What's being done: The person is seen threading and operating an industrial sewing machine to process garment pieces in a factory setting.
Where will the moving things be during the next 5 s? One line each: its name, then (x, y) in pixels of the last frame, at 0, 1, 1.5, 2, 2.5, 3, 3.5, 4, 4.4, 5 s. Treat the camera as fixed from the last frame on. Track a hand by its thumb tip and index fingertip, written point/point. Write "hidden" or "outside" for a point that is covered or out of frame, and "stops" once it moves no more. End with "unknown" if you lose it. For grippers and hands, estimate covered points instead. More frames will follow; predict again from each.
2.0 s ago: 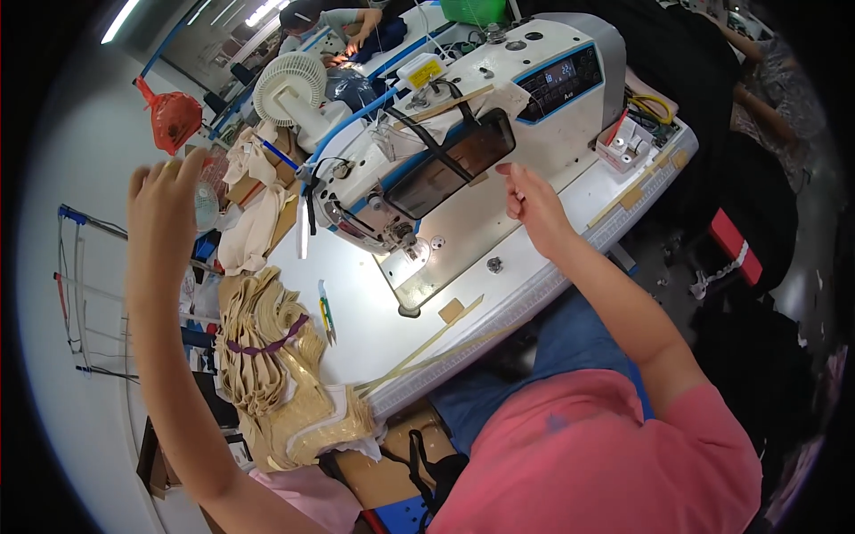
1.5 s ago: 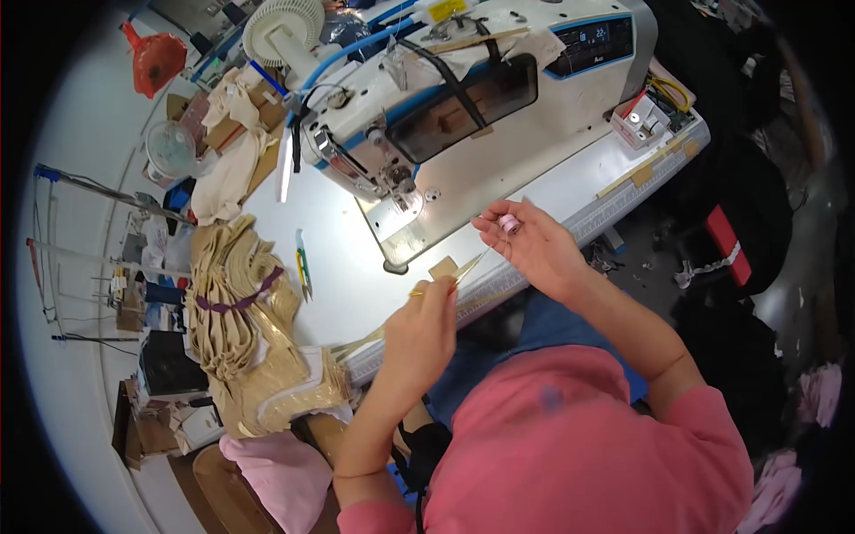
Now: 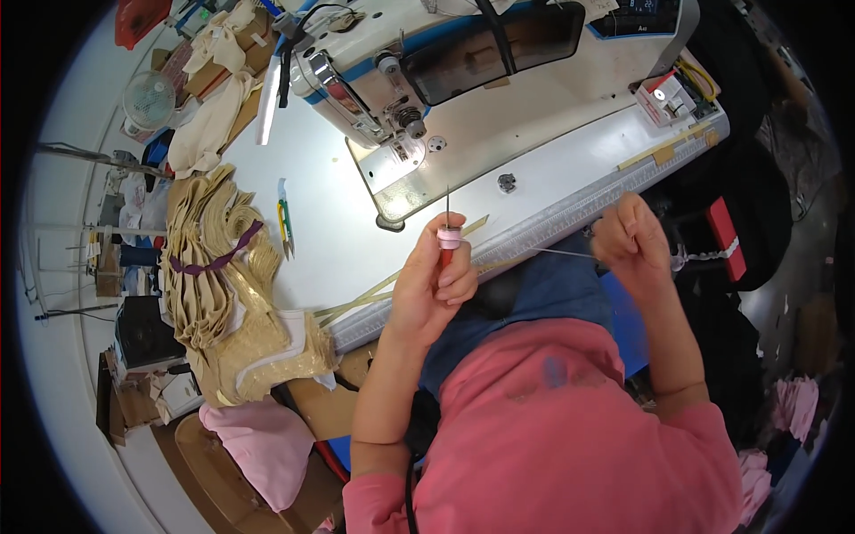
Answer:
red-handled awl: (448, 247) (586, 250) (592, 268) (596, 278) (590, 260) (597, 246) (585, 246) (581, 267) (587, 256) (594, 267)
small metal bobbin: (449, 236) (579, 261) (587, 276) (591, 286) (588, 262) (599, 246) (586, 245) (586, 263) (581, 262) (591, 269)
bundle of pink thread: (561, 252) hidden hidden (620, 264) (594, 279) (604, 275) (599, 283) (624, 228) (701, 268) (652, 239)
left hand: (427, 228)/(461, 213) (569, 241)/(586, 256) (580, 256)/(593, 267) (585, 268)/(593, 276) (590, 243)/(600, 253) (602, 224)/(609, 236) (589, 228)/(596, 237) (585, 239)/(591, 249) (585, 245)/(587, 255) (594, 250)/(595, 261)
right hand: (635, 214)/(634, 231) (598, 302)/(589, 282) (598, 305)/(589, 295) (593, 314)/(579, 304) (614, 315)/(597, 309) (613, 306)/(604, 307) (623, 286)/(612, 290) (597, 292)/(583, 271) (642, 277)/(639, 255) (599, 287)/(592, 281)

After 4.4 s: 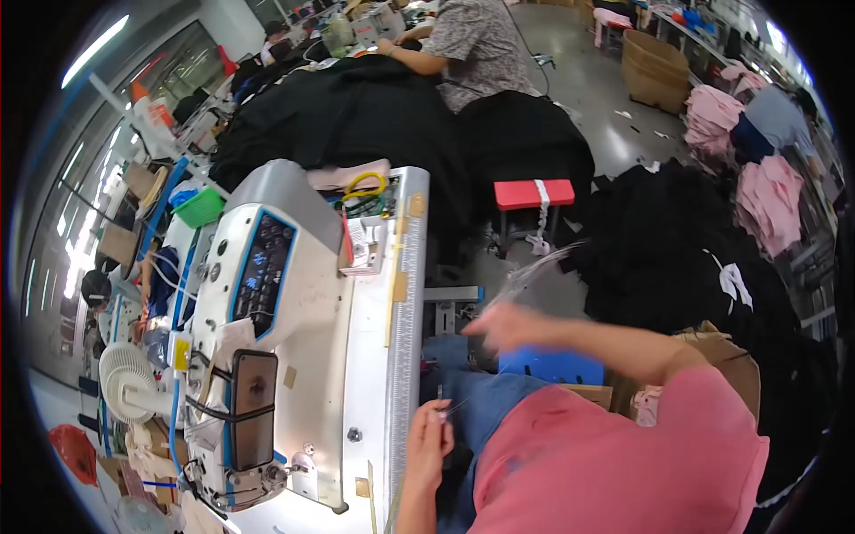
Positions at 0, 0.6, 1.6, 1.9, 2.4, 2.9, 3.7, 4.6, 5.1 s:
red-handled awl: (441, 409) (453, 407) (457, 404) (403, 425) (401, 428) (419, 405) (458, 372) (466, 379) (449, 370)
small metal bobbin: (442, 415) (453, 410) (457, 413) (401, 421) (399, 420) (418, 401) (458, 387) (466, 391) (450, 385)
bundle of pink thread: (526, 276) (469, 331) (532, 296) (592, 303) (590, 301) (601, 302) (433, 335) (537, 253) (546, 257)
left hand: (428, 410)/(444, 404) (437, 404)/(452, 399) (438, 409)/(453, 403) (391, 414)/(407, 407) (390, 413)/(407, 405) (408, 397)/(425, 388) (441, 382)/(461, 375) (458, 387)/(471, 377) (437, 379)/(457, 370)
right hand: (501, 348)/(485, 337) (475, 406)/(471, 404) (513, 330)/(511, 334) (583, 284)/(581, 292) (584, 273)/(581, 281) (595, 270)/(590, 278) (495, 384)/(492, 387) (526, 332)/(514, 327) (522, 312)/(508, 313)

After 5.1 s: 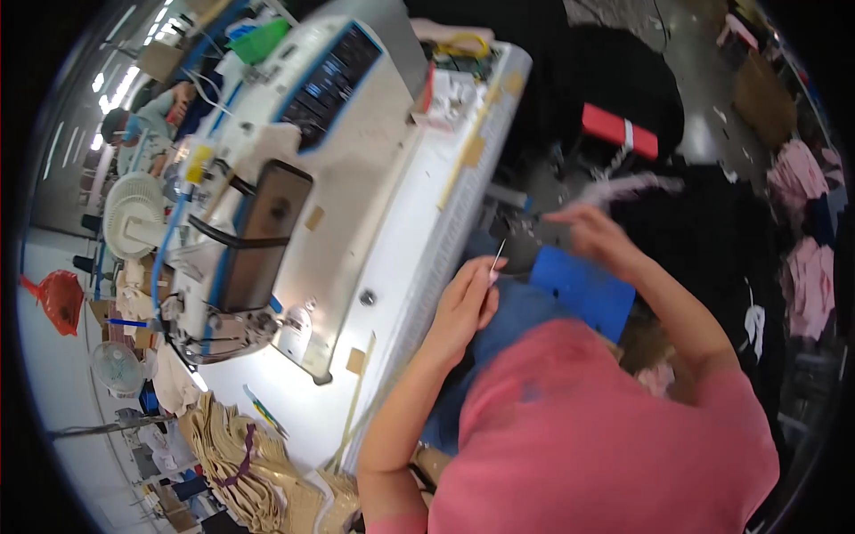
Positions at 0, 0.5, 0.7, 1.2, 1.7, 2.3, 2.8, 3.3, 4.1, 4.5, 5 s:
red-handled awl: (497, 259) (491, 259) (504, 251) (518, 250) (527, 251) (508, 244) (516, 243) (527, 243) (487, 237) (486, 236) (479, 237)
small metal bobbin: (492, 275) (488, 274) (499, 267) (514, 265) (524, 266) (506, 255) (514, 257) (524, 254) (485, 247) (484, 245) (478, 246)
bundle of pink thread: (628, 187) (649, 193) (525, 302) (526, 307) (515, 206) (540, 281) (537, 289) (499, 204) (669, 256) (577, 279) (528, 287)
left hand: (482, 264)/(503, 263) (475, 262)/(496, 261) (486, 253)/(509, 253) (499, 250)/(521, 249) (511, 252)/(530, 252) (497, 244)/(517, 243) (500, 245)/(520, 244) (511, 243)/(530, 244) (477, 238)/(498, 236) (475, 237)/(495, 236) (469, 234)/(490, 235)
right hand: (585, 231)/(569, 226) (605, 232)/(597, 223) (553, 275)/(554, 285) (559, 275)/(550, 285) (558, 274)/(546, 269) (582, 252)/(584, 265) (562, 264)/(557, 272) (555, 270)/(542, 263) (658, 219)/(655, 228) (621, 233)/(616, 243) (595, 245)/(594, 255)

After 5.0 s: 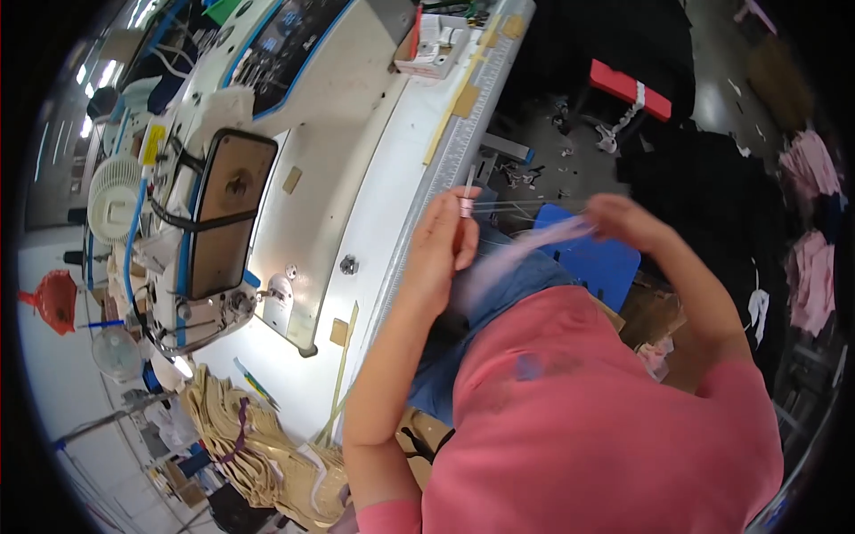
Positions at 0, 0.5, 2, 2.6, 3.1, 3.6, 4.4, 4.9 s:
red-handled awl: (468, 198) (487, 198) (508, 202) (473, 203) (467, 204) (475, 207) (515, 212) (509, 202)
small metal bobbin: (466, 207) (484, 211) (504, 217) (471, 212) (465, 214) (473, 217) (512, 226) (506, 213)
bundle of pink thread: (524, 248) (527, 252) (525, 245) (602, 245) (598, 241) (568, 240) (600, 148) (601, 144)
left hand: (455, 194)/(481, 194) (470, 197)/(495, 198) (486, 200)/(510, 202) (462, 202)/(487, 199) (456, 207)/(482, 203) (463, 208)/(488, 207) (494, 214)/(518, 216) (500, 202)/(519, 208)
right hand: (600, 207)/(597, 217) (589, 213)/(583, 221) (562, 235)/(551, 240) (630, 202)/(625, 208) (633, 196)/(627, 200) (621, 199)/(619, 206) (570, 209)/(556, 207) (588, 206)/(575, 185)

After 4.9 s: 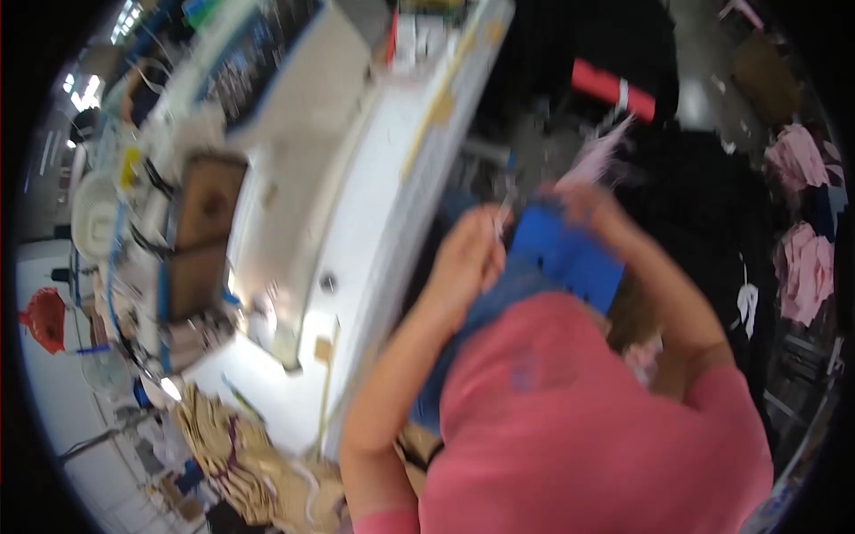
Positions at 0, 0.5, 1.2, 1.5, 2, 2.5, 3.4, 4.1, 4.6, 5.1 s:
red-handled awl: (502, 216) (475, 204) (522, 235) (429, 218) (455, 215) (467, 237) (443, 265) hidden hidden (420, 297)
small metal bobbin: (500, 227) (473, 213) (519, 239) (432, 202) (457, 211) (466, 248) (440, 259) hidden hidden hidden
bundle of pink thread: (594, 158) (652, 191) (555, 153) (639, 237) (513, 232) (662, 145) hidden (546, 194) stops
left hand: (493, 217)/(513, 222) (469, 205)/(489, 202) (502, 226)/(517, 222) (413, 199)/(439, 194) (443, 201)/(468, 201) (455, 238)/(476, 237) (429, 263)/(465, 262) (470, 258)/(497, 260) (465, 269)/(492, 269) (406, 275)/(440, 266)
right hand: (580, 219)/(567, 198) (608, 188)/(600, 192) (538, 236)/(533, 240) (641, 203)/(637, 209) (574, 214)/(568, 219) (683, 141)/(686, 140) (451, 262)/(426, 249) (170, 161)/(161, 156) (190, 181)/(185, 165) (214, 250)/(173, 246)

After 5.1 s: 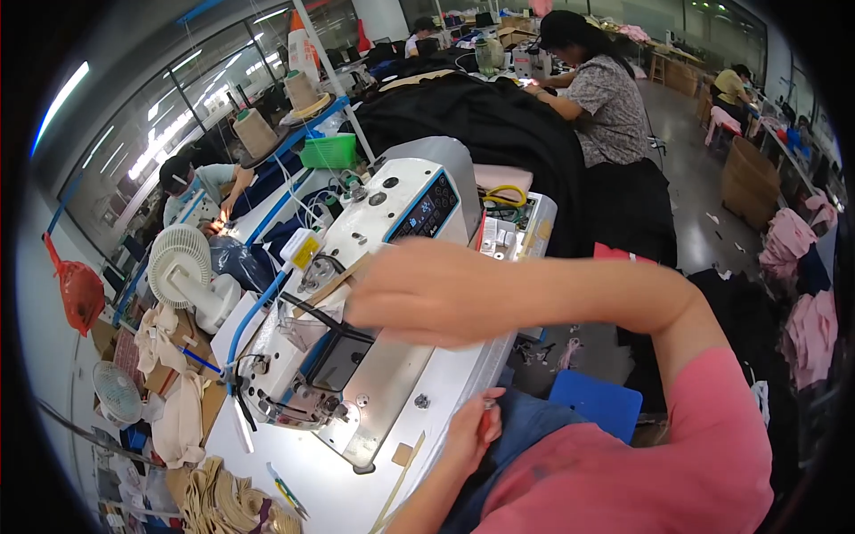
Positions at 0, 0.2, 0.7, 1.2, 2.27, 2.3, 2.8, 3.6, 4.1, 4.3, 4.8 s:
red-handled awl: (485, 415) (456, 428) (486, 449) (408, 449) (410, 461) (409, 460) (410, 458) (416, 434) (435, 438) (417, 418) hidden
small metal bobbin: hidden (460, 434) (486, 447) hidden hidden hidden hidden hidden hidden hidden hidden
metal bobbin case: (422, 400) (422, 400) (422, 400) (422, 400) (431, 355) (430, 349) (423, 338) stops
left hand: (477, 397)/(499, 394) (454, 434)/(464, 412) (495, 449)/(489, 422) (417, 465)/(422, 449) (415, 471)/(417, 458) (416, 472)/(418, 459) (414, 461)/(415, 449) (425, 444)/(428, 439) (444, 445)/(445, 439) (434, 408)/(442, 391) (495, 432)/(508, 416)
right hand: (391, 336)/(368, 321) (498, 405)/(482, 394) (497, 438)/(490, 430) (499, 376)/(492, 375) (431, 369)/(433, 356) (432, 362)/(433, 349) (472, 298)/(466, 289) (418, 186)/(408, 181) (368, 201)/(371, 201) (484, 410)/(488, 409) (516, 341)/(485, 340)

